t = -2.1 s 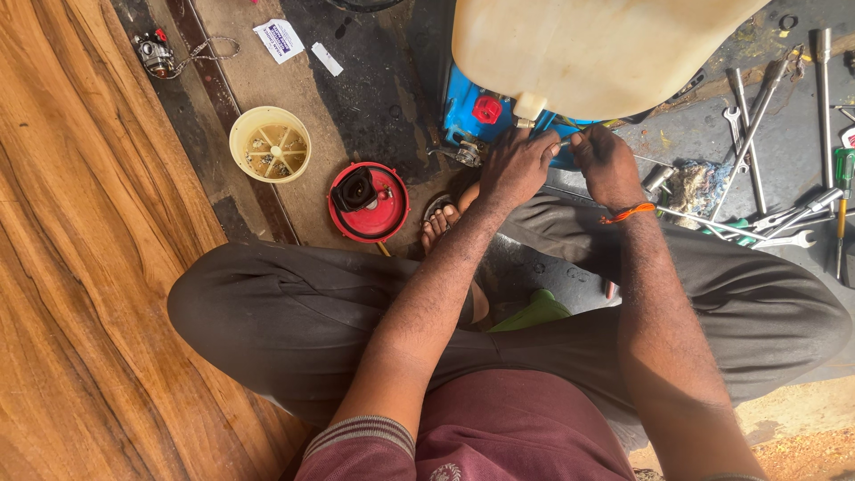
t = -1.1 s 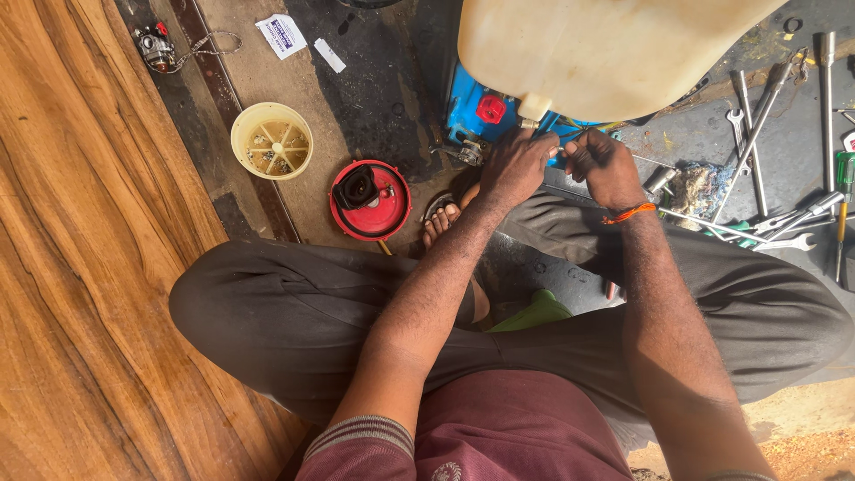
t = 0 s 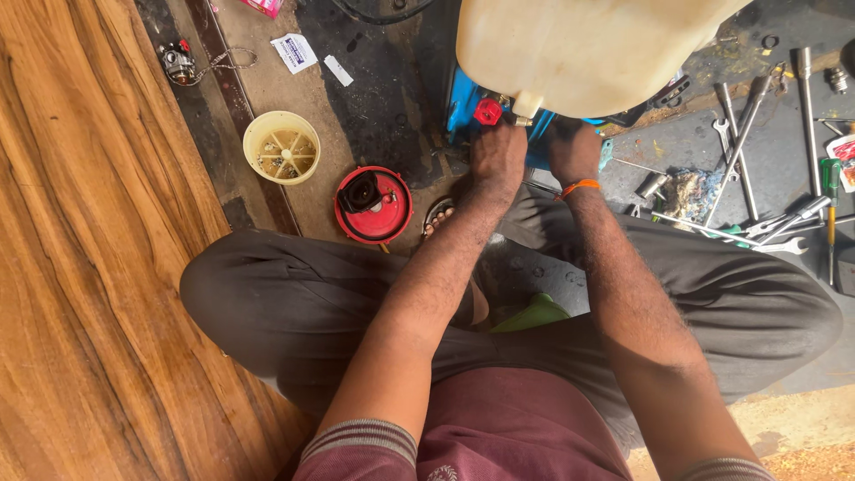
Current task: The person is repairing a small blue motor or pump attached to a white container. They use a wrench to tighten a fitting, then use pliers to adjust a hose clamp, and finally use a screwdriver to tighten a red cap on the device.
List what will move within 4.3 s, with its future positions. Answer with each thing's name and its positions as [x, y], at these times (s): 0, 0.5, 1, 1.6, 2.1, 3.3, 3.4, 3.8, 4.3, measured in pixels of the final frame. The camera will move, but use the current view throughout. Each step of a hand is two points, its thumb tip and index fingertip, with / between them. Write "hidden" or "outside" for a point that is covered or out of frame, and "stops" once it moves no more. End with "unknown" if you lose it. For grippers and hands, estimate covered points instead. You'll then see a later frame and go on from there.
white sprayer tank with blue motor: [574, 57] [572, 62] [577, 61] [591, 48] [552, 48] [516, 65] stops
thin black control cable: [574, 119] [567, 118] [580, 127] [585, 175] [500, 189] [467, 187] [467, 185] [462, 183] [470, 179]
left hand: [512, 131]/[511, 133] [515, 137]/[502, 111] [523, 146]/[517, 133] [565, 2]/[450, 21] outside [449, 144]/[460, 141] [449, 143]/[461, 142] [394, 104]/[416, 124] [397, 77]/[408, 102]
right hand: [545, 115]/[548, 106] [549, 105]/[550, 104] [559, 150]/[567, 136] [632, 197]/[633, 193] [535, 223]/[539, 218] [510, 246]/[515, 251] [510, 246]/[516, 249] [516, 250]/[520, 248] [533, 247]/[540, 244]

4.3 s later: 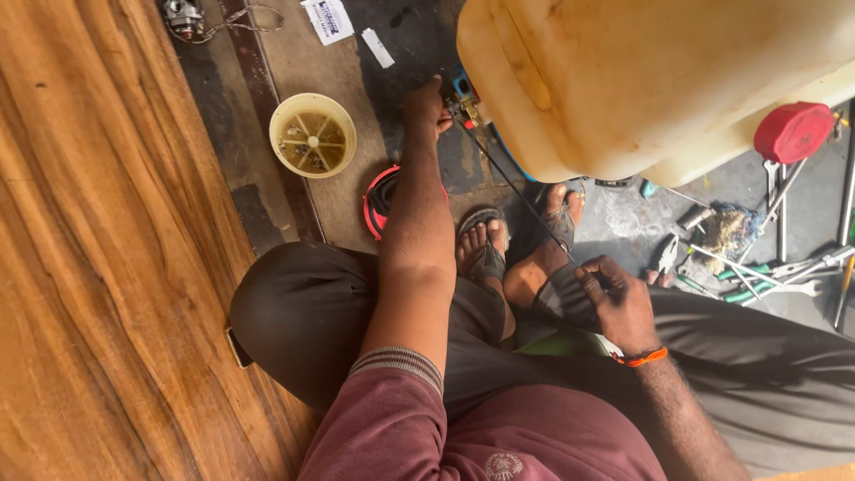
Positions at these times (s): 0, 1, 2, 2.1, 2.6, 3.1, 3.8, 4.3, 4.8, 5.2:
thin black control cable: [518, 194] [543, 180] [555, 176] [557, 177] [543, 173] [559, 185] [564, 191] [557, 189] stops
left hand: [441, 63]/[449, 92] [592, 204]/[599, 204] [612, 192]/[625, 203] [612, 193]/[625, 203] [594, 198]/[578, 191] [607, 215]/[601, 210] [600, 212]/[595, 207] stops
right hand: [581, 277]/[586, 272] [623, 243]/[611, 246] [434, 202]/[425, 192] [434, 203]/[427, 193] [446, 202]/[447, 193] [649, 247]/[648, 233] [636, 245]/[646, 237] [636, 243]/[643, 236] [631, 244]/[639, 239] [621, 229]/[625, 242]

